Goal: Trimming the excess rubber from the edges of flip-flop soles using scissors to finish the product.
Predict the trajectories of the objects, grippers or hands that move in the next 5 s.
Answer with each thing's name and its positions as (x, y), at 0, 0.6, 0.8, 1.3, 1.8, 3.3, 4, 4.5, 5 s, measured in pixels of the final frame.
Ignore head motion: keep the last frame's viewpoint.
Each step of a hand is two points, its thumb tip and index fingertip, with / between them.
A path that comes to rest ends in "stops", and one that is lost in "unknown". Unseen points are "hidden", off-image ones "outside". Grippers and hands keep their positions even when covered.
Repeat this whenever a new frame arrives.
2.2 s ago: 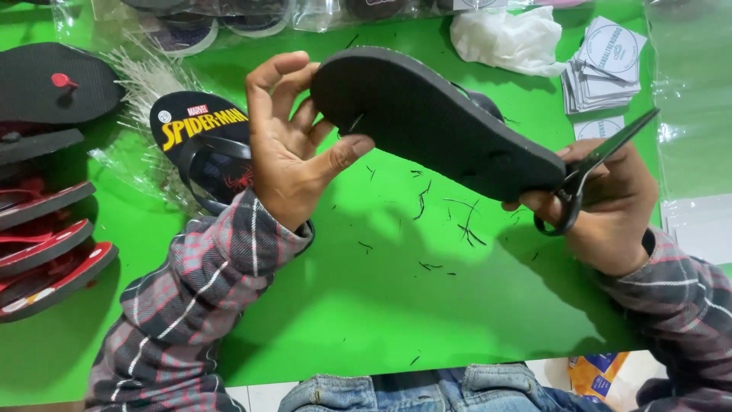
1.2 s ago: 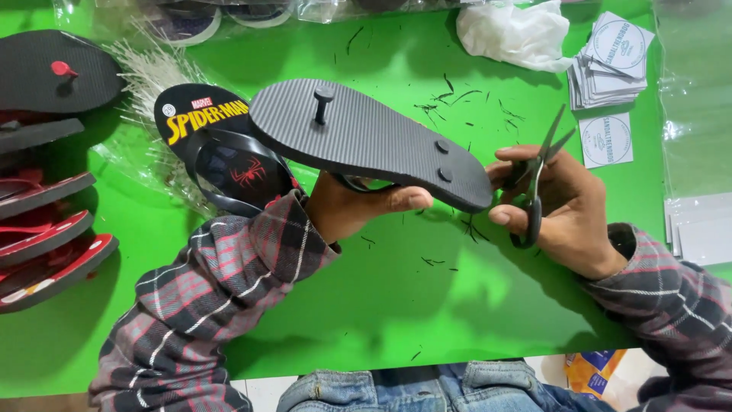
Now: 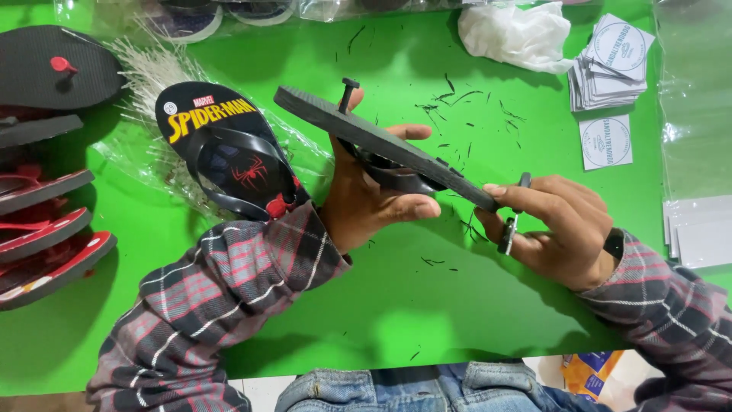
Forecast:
black Spider-Man flip-flop: (387, 151) (385, 115) (357, 95) (356, 128) (343, 145) (347, 150) (355, 159) (380, 155) (404, 178)
black-handled scissors: (516, 213) (514, 204) (511, 192) (496, 190) (483, 214) (477, 221) (476, 222) (500, 212) (524, 203)
left hand: (427, 209)/(367, 97) (411, 163)/(390, 124) (391, 145)/(357, 97) (386, 155)/(362, 119) (371, 166)/(369, 114) (338, 165)/(366, 118) (338, 169)/(365, 123) (358, 168)/(396, 121) (397, 181)/(414, 147)
right hand: (478, 212)/(496, 191) (478, 218)/(499, 181) (483, 221)/(510, 172) (480, 214)/(499, 172) (471, 224)/(480, 189) (459, 225)/(475, 196) (454, 229)/(473, 199) (466, 238)/(485, 187) (495, 236)/(495, 194)

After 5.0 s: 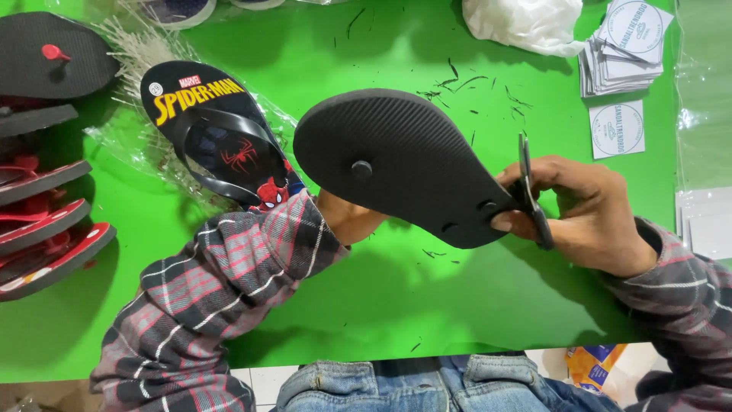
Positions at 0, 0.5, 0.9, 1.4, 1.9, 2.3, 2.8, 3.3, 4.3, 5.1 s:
black Spider-Man flip-flop: (406, 166) (422, 163) (422, 163) (398, 79) (428, 84) (387, 113) (377, 145) (373, 152) stops
black-handled scissors: (531, 192) (530, 192) (538, 151) (543, 142) (512, 152) (511, 155) (502, 191) (489, 208) (479, 217) (469, 221)
left hand: (398, 168)/(416, 133) (417, 177)/(370, 80) (433, 169)/(412, 156) (361, 123)/(329, 117) (393, 137)/(380, 80) (415, 144)/(408, 118) (414, 189)/(410, 124) (398, 195)/(412, 141) (398, 199)/(410, 145) (398, 197)/(409, 146)
right hand: (501, 227)/(501, 183) (508, 210)/(514, 171) (529, 195)/(549, 124) (536, 172)/(556, 126) (518, 188)/(523, 135) (520, 193)/(526, 140) (507, 215)/(508, 177) (496, 228)/(491, 197) (495, 224)/(477, 209) (482, 234)/(464, 215)

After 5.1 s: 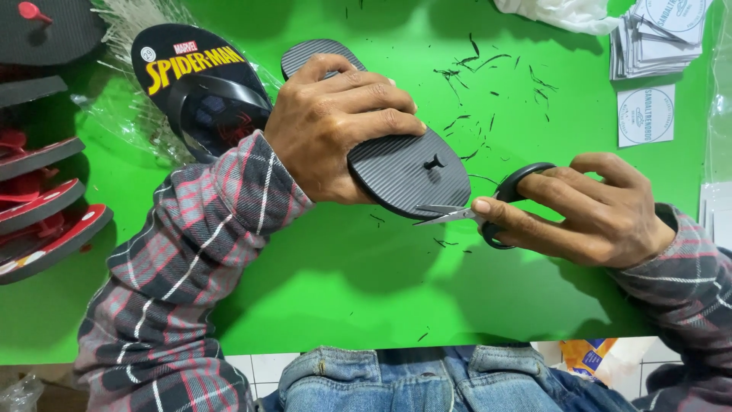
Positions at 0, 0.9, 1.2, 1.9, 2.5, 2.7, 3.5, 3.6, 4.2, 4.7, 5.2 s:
black Spider-Man flip-flop: (380, 135) (381, 133) (382, 133) (383, 132) (386, 131) (386, 131) (389, 128) stops
left hand: (407, 183)/(422, 128) (412, 179)/(424, 127) (413, 180)/(425, 127) (417, 180)/(427, 125) (423, 179)/(430, 122) (429, 183)/(431, 122) (433, 174)/(430, 118) (433, 175)/(430, 118) (438, 177)/(432, 116) (442, 179)/(432, 116) (449, 177)/(434, 118)
right hand: (495, 224)/(477, 204) (492, 226)/(478, 205) (503, 217)/(480, 207) (492, 226)/(474, 203) (494, 226)/(473, 204) (487, 227)/(471, 203) (494, 226)/(486, 190) stops

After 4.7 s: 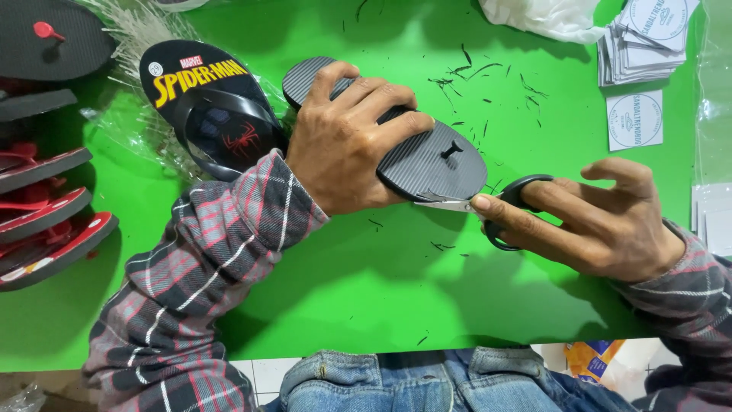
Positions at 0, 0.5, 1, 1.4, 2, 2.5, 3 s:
black-handled scissors: (480, 208) (483, 208) (485, 207) (483, 206) (485, 205) (491, 204) (495, 188)
left hand: (438, 183)/(427, 122) (445, 181)/(429, 124) (442, 169)/(431, 125) (462, 173)/(429, 128) (457, 160)/(427, 128) (422, 142)/(429, 125) (396, 180)/(375, 75)
right hand: (494, 224)/(476, 196) (496, 224)/(478, 195) (498, 224)/(480, 196) (498, 228)/(479, 195) (505, 227)/(482, 193) (498, 221)/(490, 186) (505, 200)/(497, 174)

